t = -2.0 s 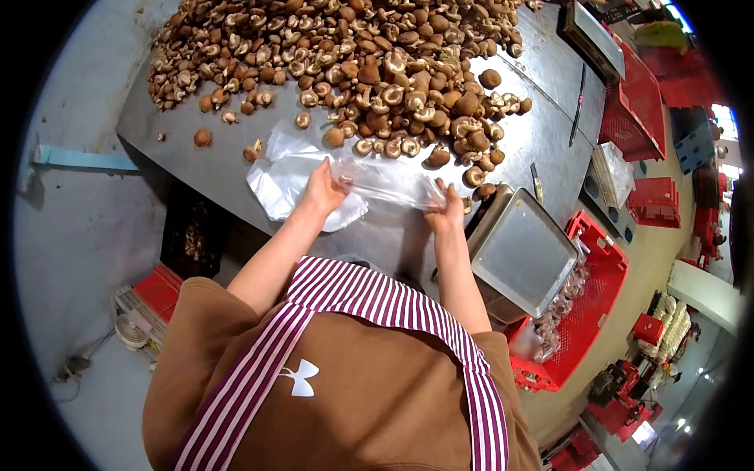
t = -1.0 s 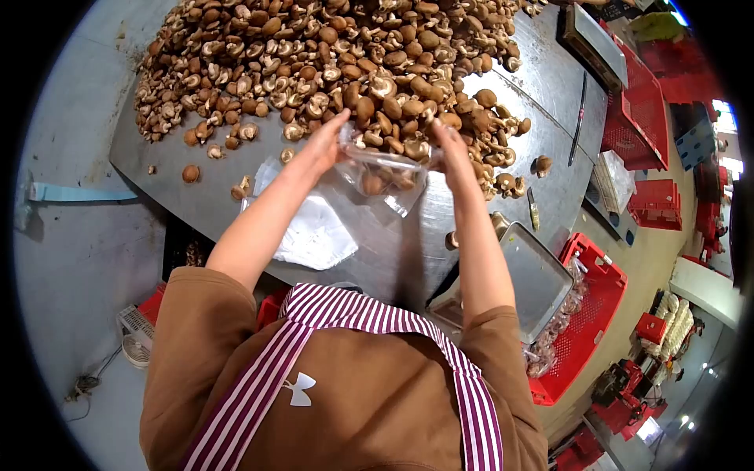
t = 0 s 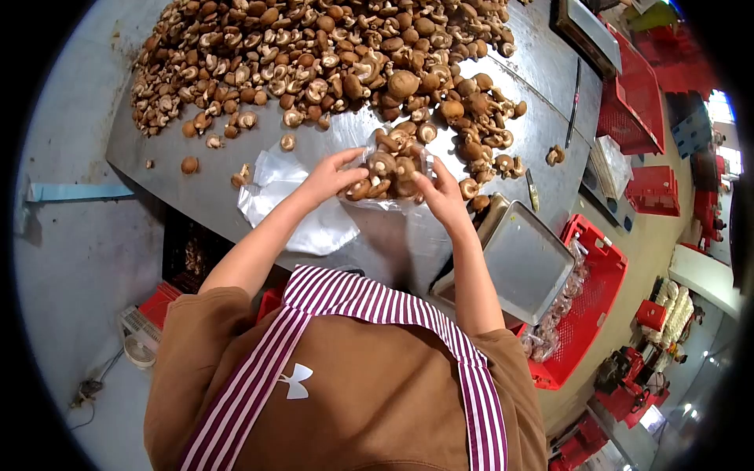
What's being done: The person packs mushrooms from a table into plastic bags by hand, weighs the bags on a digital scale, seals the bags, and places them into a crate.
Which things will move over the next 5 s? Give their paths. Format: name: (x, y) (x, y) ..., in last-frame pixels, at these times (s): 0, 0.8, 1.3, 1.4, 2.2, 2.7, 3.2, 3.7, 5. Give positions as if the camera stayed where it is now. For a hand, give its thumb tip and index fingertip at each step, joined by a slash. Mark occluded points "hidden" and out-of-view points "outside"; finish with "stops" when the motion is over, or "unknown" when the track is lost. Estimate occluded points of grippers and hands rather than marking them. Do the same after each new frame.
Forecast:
clear plastic bag for mushrooms: (388, 173) (387, 226) (377, 222) (373, 220) (372, 229) (377, 233) (377, 234) (382, 239) (472, 304)
brown mushroom with pale underside: hidden hidden hidden hidden hidden (392, 187) (377, 186) stops
left hand: (366, 169)/(366, 151) (340, 209)/(342, 214) (346, 212)/(348, 218) (342, 212)/(345, 218) (332, 212)/(337, 215) (328, 213)/(331, 218) (324, 218)/(327, 223) (342, 221)/(347, 226) (408, 299)/(424, 294)
right hand: (414, 174)/(417, 154) (454, 227)/(448, 212) (373, 216)/(383, 182) (374, 217)/(380, 186) (370, 219)/(381, 191) (377, 204)/(388, 182) (376, 190)/(394, 160) (398, 237)/(420, 208) (556, 297)/(549, 294)

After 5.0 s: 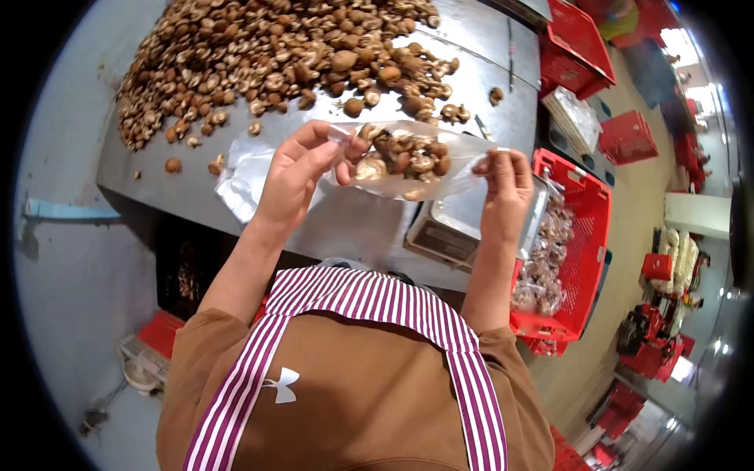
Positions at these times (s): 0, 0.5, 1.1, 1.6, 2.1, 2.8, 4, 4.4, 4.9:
clear plastic bag for mushrooms: (403, 160) (502, 202) (525, 222) (511, 207) (505, 207) (504, 202) (505, 211) (517, 216) (511, 212)
round brown mushroom: hidden hidden hidden hidden hidden (506, 168) (366, 145) (380, 123) (380, 123)
left hand: (330, 145)/(346, 142) (456, 168)/(464, 164) (539, 211)/(547, 203) (504, 193)/(518, 177) (504, 204)/(517, 182) (522, 184)/(522, 169) (368, 143)/(345, 137) (504, 192)/(491, 154) (509, 183)/(509, 184)
right hand: (501, 156)/(492, 156) (553, 218)/(554, 206) (543, 209)/(544, 199) (539, 208)/(540, 206) (548, 210)/(547, 208) (553, 204)/(554, 196) (567, 221)/(567, 210) (579, 223)/(583, 212) (557, 207)/(560, 201)

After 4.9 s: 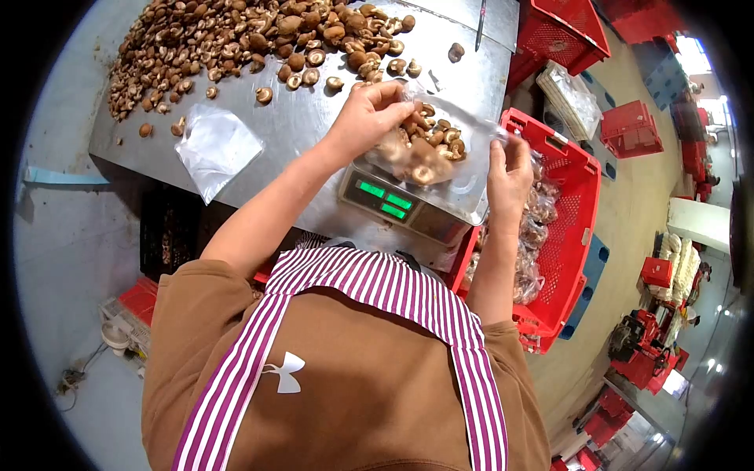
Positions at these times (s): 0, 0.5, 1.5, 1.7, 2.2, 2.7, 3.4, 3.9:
clear plastic bag for mushrooms: (424, 145) (415, 148) (440, 145) (440, 148) (426, 147) (414, 147) (429, 154) (510, 193)
left hand: (410, 105)/(413, 108) (393, 114)/(404, 107) (432, 99)/(443, 105) (446, 118)/(454, 126) (401, 112)/(400, 107) (383, 97)/(377, 101) (392, 76)/(400, 75) (503, 262)/(528, 248)
right hand: (495, 145)/(503, 139) (447, 121)/(445, 116) (515, 135)/(499, 134) (487, 133)/(471, 120) (455, 163)/(458, 161) (425, 187)/(427, 184) (416, 205)/(427, 199) (526, 212)/(532, 199)

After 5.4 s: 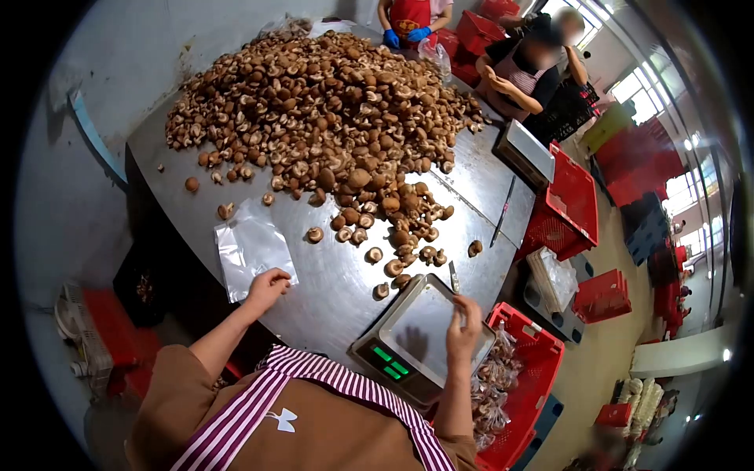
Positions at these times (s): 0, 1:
left hand: (283, 282)/(288, 280) (218, 257)/(222, 255)
right hand: (458, 310)/(457, 301) (278, 263)/(277, 259)

